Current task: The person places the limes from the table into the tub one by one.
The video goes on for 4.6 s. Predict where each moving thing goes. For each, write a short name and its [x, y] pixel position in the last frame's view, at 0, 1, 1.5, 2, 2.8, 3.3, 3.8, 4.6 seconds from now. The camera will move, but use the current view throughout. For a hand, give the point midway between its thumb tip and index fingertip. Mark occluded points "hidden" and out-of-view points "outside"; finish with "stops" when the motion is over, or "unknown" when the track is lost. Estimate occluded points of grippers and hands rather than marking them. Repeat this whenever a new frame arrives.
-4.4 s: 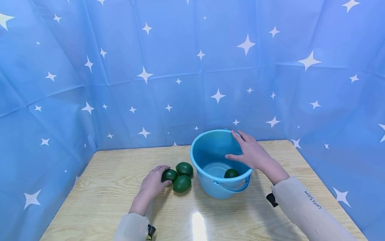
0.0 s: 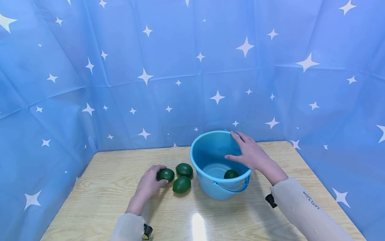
dark green lime: [165, 175] [165, 173] [166, 171] [166, 170] [167, 168] stops
left hand: [171, 174] [171, 171] [172, 170] [172, 168] [172, 167] stops

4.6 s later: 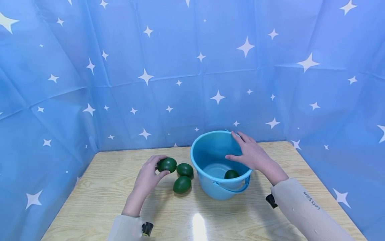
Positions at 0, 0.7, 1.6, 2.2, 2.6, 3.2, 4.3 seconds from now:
dark green lime: [167, 165] [168, 164] [169, 163] [170, 163] [170, 162] [172, 161] [175, 159]
left hand: [173, 165] [173, 164] [174, 163] [175, 163] [176, 162] [177, 161] [181, 159]

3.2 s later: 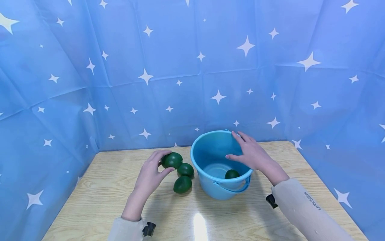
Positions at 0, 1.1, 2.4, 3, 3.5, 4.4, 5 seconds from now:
dark green lime: [172, 161] [176, 159] [181, 158] [183, 157] [185, 157] [189, 157] [191, 157]
left hand: [177, 161] [181, 159] [186, 158] [188, 158] [191, 158] [195, 157] [198, 157]

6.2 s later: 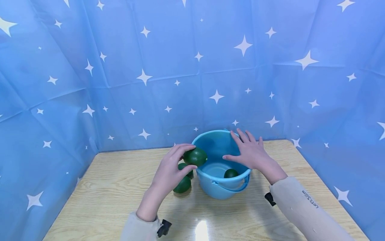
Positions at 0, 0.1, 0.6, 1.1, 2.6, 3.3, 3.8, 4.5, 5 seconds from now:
dark green lime: [195, 157] [196, 157] [197, 157] [199, 158] [205, 159] [223, 166] stops
left hand: [201, 157] [201, 157] [203, 157] [205, 157] [212, 158] [211, 155] [203, 155] [197, 157] [194, 161]

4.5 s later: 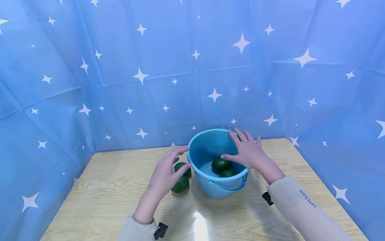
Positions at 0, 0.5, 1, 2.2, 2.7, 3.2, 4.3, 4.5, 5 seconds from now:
left hand: [195, 157] [192, 161] [191, 166] [188, 174] [188, 176] [188, 178] stops

